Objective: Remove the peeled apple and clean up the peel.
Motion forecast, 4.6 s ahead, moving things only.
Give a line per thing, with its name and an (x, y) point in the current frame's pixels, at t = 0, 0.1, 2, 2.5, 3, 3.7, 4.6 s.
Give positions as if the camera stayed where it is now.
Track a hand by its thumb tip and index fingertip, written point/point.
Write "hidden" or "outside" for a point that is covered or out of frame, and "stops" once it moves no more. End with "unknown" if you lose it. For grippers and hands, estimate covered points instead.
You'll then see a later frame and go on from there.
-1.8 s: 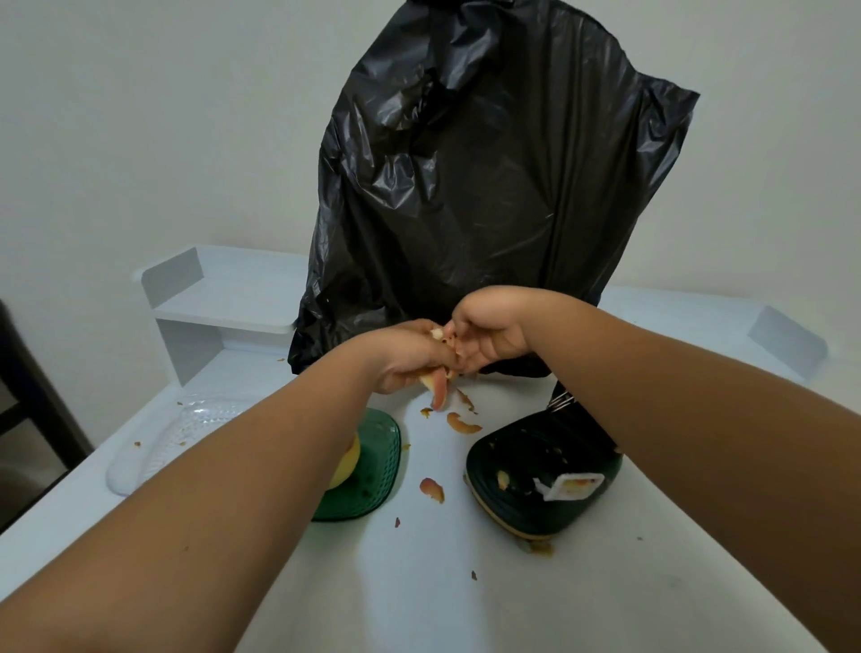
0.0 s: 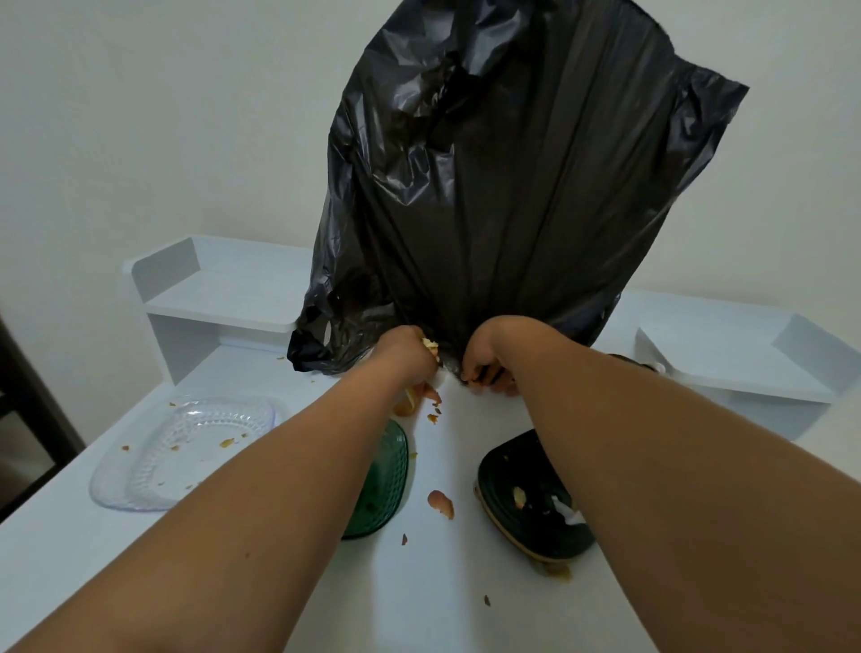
bunch of apple peels: (425, 370) (425, 371) (482, 404) (483, 471) (484, 537) (567, 488) (514, 466)
green hand-crank apple peeler: (535, 493) (535, 493) (535, 493) (649, 495) (595, 441) (575, 407) (575, 407)
left hand: (425, 367)/(427, 356) (429, 369)/(426, 359) (494, 386)/(503, 373) (632, 498)/(619, 439) (521, 417)/(541, 418) (473, 470)/(465, 464) (446, 444)/(440, 425)

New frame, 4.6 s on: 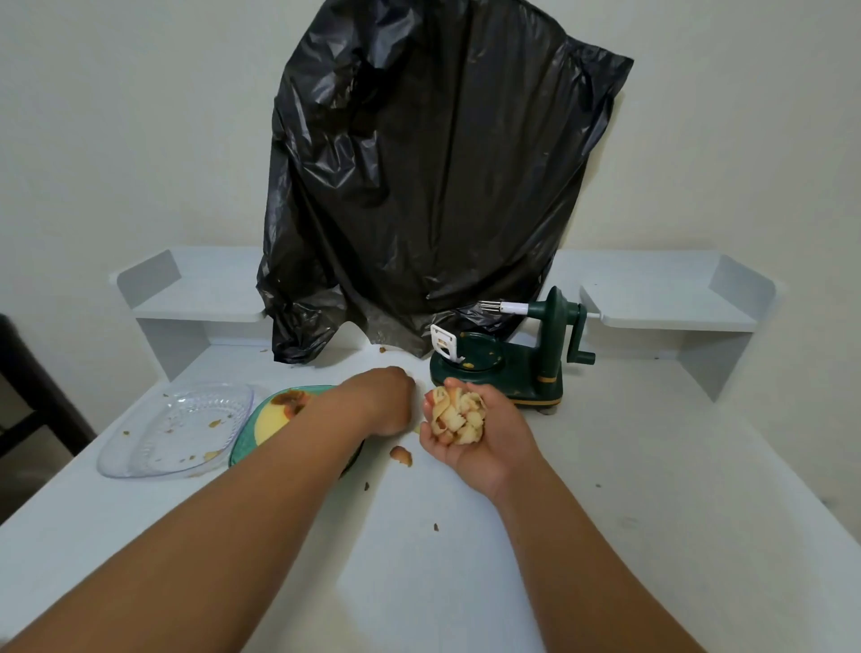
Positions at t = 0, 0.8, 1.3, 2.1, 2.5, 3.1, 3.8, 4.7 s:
bunch of apple peels: (455, 415) (455, 411) (473, 410) (462, 407) (480, 414) (479, 405) (438, 400) (162, 349)
small reddish peel scrap: (401, 456) (401, 456) (402, 438) (404, 405) hidden hidden hidden hidden
left hand: (404, 406)/(401, 392) (395, 374)/(379, 362) (413, 469)/(432, 450) (417, 411)/(421, 413) (473, 399)/(477, 392) (495, 394)/(489, 369) (462, 389)/(446, 356) (179, 355)/(156, 325)
right hand: (450, 386)/(439, 385) (457, 381)/(445, 381) (477, 381)/(464, 378) (469, 378)/(450, 376) (475, 381)/(441, 370) (463, 384)/(439, 380) (444, 381)/(410, 370) (223, 300)/(187, 306)

